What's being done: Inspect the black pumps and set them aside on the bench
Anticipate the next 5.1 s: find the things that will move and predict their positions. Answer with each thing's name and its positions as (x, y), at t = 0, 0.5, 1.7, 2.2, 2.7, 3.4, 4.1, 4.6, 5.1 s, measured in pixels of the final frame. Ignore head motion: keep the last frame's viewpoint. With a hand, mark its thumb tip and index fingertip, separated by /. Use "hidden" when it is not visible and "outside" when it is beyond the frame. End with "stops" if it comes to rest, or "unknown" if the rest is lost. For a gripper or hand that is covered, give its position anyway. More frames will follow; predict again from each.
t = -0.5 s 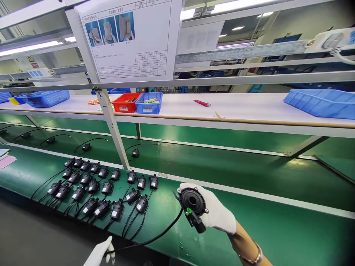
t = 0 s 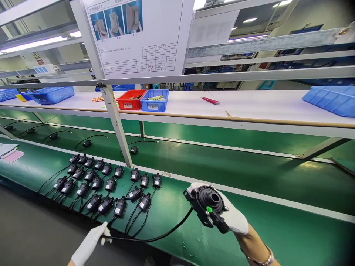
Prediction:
black pump with cable: (209, 205) (243, 190) (194, 156) stops
black pump with cable: (145, 202) (145, 202) (145, 202) (146, 197) (150, 200) (161, 206) (157, 203) (165, 203) (177, 200)
left hand: (108, 222)/(107, 239) (136, 181)/(139, 184) (147, 202)/(151, 200) unknown
right hand: (213, 221)/(192, 189) (237, 196)/(229, 192) (177, 168)/(180, 165) (139, 197)/(143, 187) (143, 208)/(145, 183) (149, 206)/(164, 184) (151, 201)/(156, 183) (153, 199)/(157, 181) (165, 196)/(167, 180)

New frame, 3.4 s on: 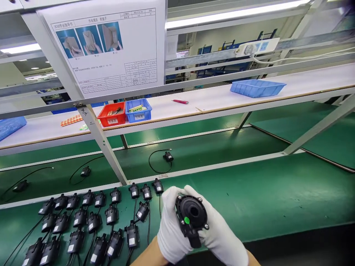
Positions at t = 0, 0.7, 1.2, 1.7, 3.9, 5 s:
black pump with cable: (191, 214) (188, 213) (189, 209) (197, 200) (211, 147) (171, 156)
left hand: (202, 231)/(174, 188) (183, 213)/(181, 192) (164, 212)/(183, 232) (141, 218)/(156, 234) (178, 144)/(180, 146) (148, 210)/(151, 214)
right hand: (185, 221)/(187, 190) (182, 215)/(179, 192) (182, 211)/(178, 190) (192, 202)/(186, 185) (206, 153)/(211, 154) (157, 191)/(155, 181)

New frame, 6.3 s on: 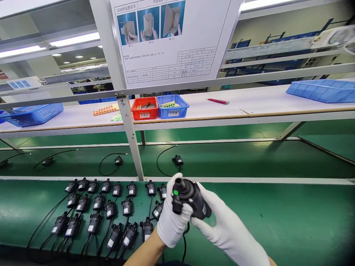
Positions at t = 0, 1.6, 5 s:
black pump with cable: (190, 198) (196, 210) (258, 169)
left hand: (191, 203)/(180, 177) (197, 216)/(190, 189) (195, 154)/(199, 160)
right hand: (191, 217)/(191, 183) (189, 213)/(186, 190) (250, 174)/(255, 185)

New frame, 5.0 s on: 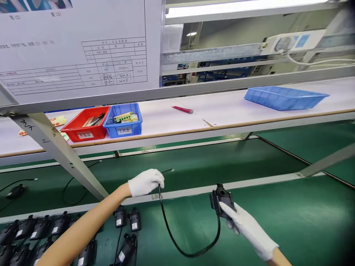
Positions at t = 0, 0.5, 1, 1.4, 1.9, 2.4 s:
black pump with cable: (223, 202) (174, 167) (163, 176) stops
black pump with cable: (135, 219) (135, 219) (135, 219) (138, 223) outside outside
left hand: (157, 183)/(162, 190) (127, 200)/(131, 200) outside outside (106, 261)/(134, 256) outside/(98, 257)
right hand: (218, 201)/(223, 213) (174, 169)/(178, 170) (139, 218)/(138, 207) (137, 228)/(138, 216) outside/(111, 246) outside/(106, 265)

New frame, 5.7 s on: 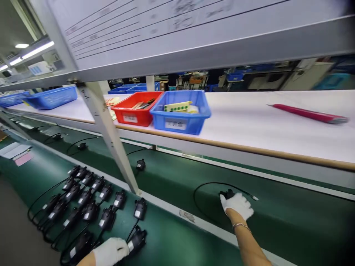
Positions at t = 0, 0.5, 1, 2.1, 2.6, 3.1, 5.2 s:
black pump with cable: hidden outside outside outside outside outside (240, 198)

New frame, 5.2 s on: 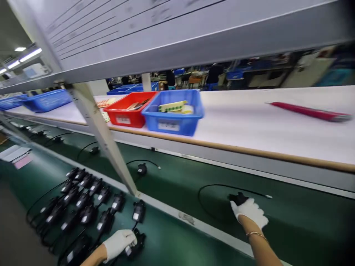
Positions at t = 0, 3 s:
black pump with cable: (239, 200) (38, 263)
black pump with cable: (136, 243) outside
left hand: (140, 231)/(135, 242) outside

